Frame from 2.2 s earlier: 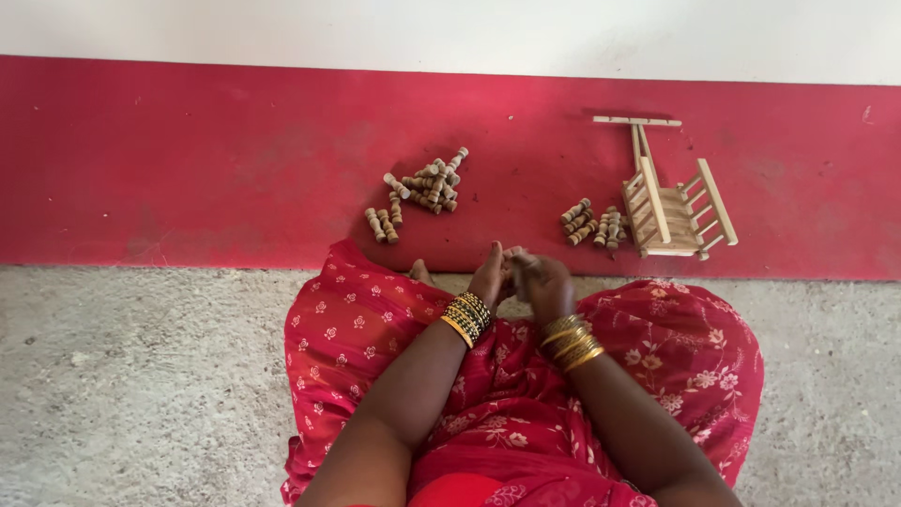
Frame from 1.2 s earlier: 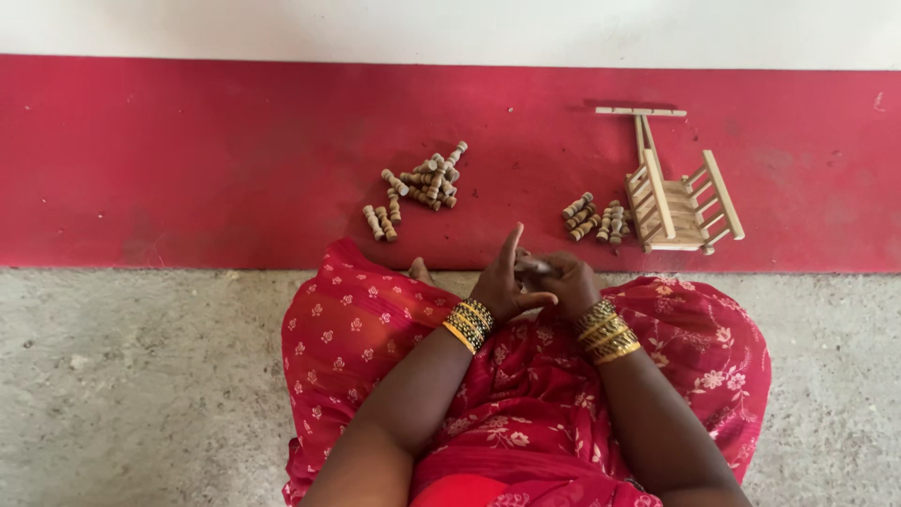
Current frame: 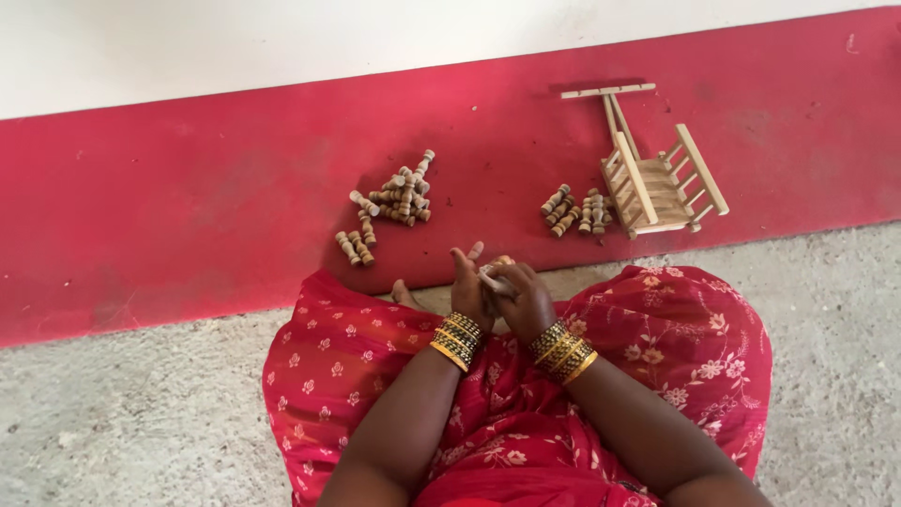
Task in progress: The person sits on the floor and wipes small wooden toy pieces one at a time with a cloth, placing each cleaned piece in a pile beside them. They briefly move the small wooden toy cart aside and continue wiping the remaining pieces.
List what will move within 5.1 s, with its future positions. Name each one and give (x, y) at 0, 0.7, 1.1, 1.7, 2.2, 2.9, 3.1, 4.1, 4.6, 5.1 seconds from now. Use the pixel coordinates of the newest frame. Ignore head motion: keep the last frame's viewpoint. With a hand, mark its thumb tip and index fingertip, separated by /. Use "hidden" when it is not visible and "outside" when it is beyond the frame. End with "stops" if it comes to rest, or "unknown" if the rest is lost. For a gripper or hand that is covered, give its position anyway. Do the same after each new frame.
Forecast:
small grey cloth: (493, 282) (490, 279) (488, 285) (534, 262) (567, 245) (571, 249) (565, 240) (520, 233) (509, 236) (513, 239)
turned wooden toy peg: (500, 265) (495, 261) (494, 261) (505, 249) (585, 227) (577, 224) stops
turned wooden toy peg: (348, 248) (348, 248) (348, 248) (348, 248) (348, 248) hidden hidden (516, 293) (509, 291) (501, 289)
left hand: (451, 249)/(484, 242) (451, 257)/(487, 250) (451, 256)/(488, 248) (453, 245)/(482, 252) (485, 239)/(489, 243) (383, 252)/(354, 212) (374, 230)/(356, 227) (529, 311)/(525, 249) (512, 308)/(504, 242) (523, 303)/(484, 234)
right hand: (497, 269)/(497, 260) (498, 270)/(499, 264) (496, 272)/(491, 270) (519, 267)/(520, 259) (574, 222)/(583, 207) (573, 242)/(580, 221) (568, 236)/(579, 227) (528, 229)/(521, 215) (525, 233)/(513, 223) (525, 230)/(515, 223)

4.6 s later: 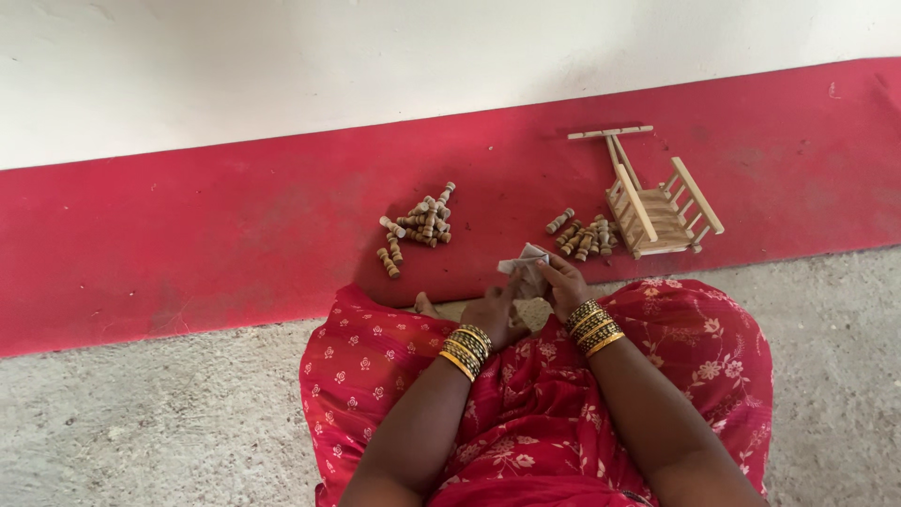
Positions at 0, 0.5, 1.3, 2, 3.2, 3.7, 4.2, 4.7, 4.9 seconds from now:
small grey cloth: (524, 263) (527, 266) (523, 265) (526, 269) (545, 275) (545, 267) (521, 280) (555, 266) (543, 262)
turned wooden toy peg: (522, 306) (515, 304) (519, 299) (523, 294) (537, 300) (525, 279) (511, 296) (534, 288) (527, 290)
left hand: (528, 332)/(519, 269) (538, 327)/(500, 262) (538, 337)/(526, 268) (539, 311)/(497, 256) (544, 308)/(520, 252) (542, 287)/(518, 255) (496, 267)/(529, 276) (530, 270)/(538, 272) (527, 267)/(541, 268)
right hand: (538, 260)/(527, 251) (539, 257)/(529, 252) (532, 259)/(518, 257) (524, 277)/(518, 264) (545, 281)/(541, 270) (542, 274)/(541, 268) (527, 284)/(533, 272) (546, 270)/(556, 261) (548, 268)/(553, 257)

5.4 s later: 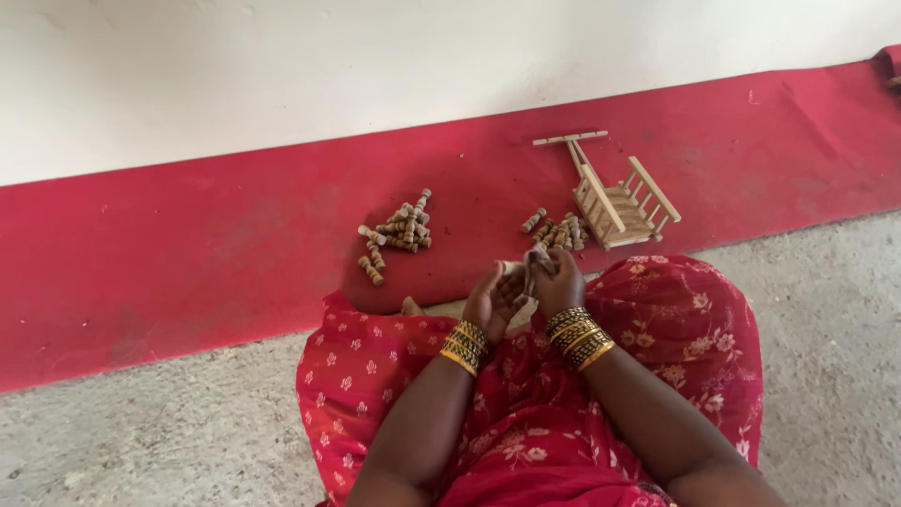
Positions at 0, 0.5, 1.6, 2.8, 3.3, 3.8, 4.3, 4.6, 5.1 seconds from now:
small grey cloth: (538, 261) (506, 277) (576, 242) (559, 245) (498, 277) (485, 301) (498, 289) (500, 289) (506, 289)
turned wooden toy peg: (511, 268) (505, 280) (517, 255) (520, 237) stops
turned wooden toy peg: (370, 270) (370, 270) (370, 270) hidden (462, 289) (483, 281) (493, 275) stops
left hand: (497, 265)/(518, 267) (490, 277)/(505, 276) (510, 305)/(489, 264) (356, 272)/(355, 285) (420, 281)/(456, 280) (440, 279)/(487, 281) (458, 271)/(505, 281) (467, 270)/(506, 281) (479, 273)/(504, 278)
right hand: (529, 265)/(536, 257) (509, 278)/(515, 269) (578, 237)/(581, 227) (562, 237)/(564, 230) (496, 275)/(492, 267) (491, 297)/(488, 292) (505, 290)/(501, 287) (506, 288)/(504, 285) (513, 295)/(506, 285)

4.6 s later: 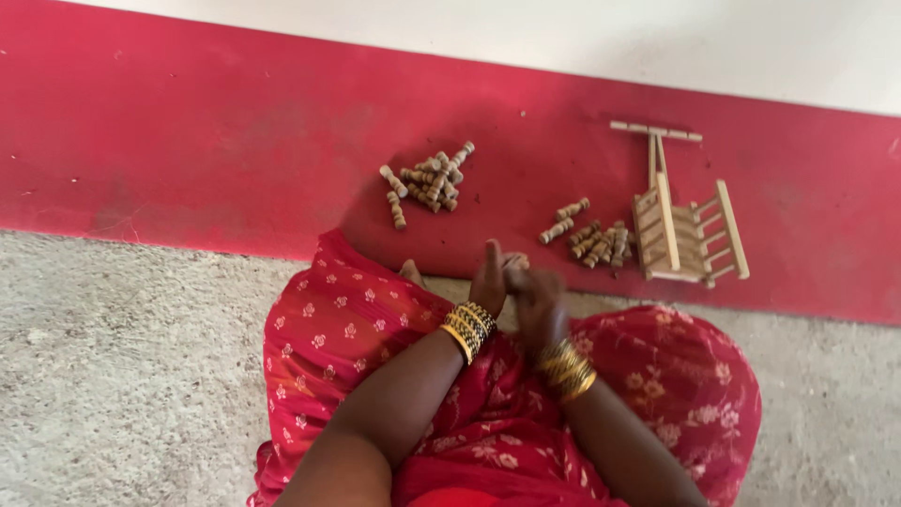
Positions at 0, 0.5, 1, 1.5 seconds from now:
small grey cloth: (514, 275) (520, 276) (536, 267) (524, 275)
left hand: (487, 243)/(524, 264) (498, 251)/(523, 261) (510, 255)/(527, 274) (498, 247)/(528, 264)

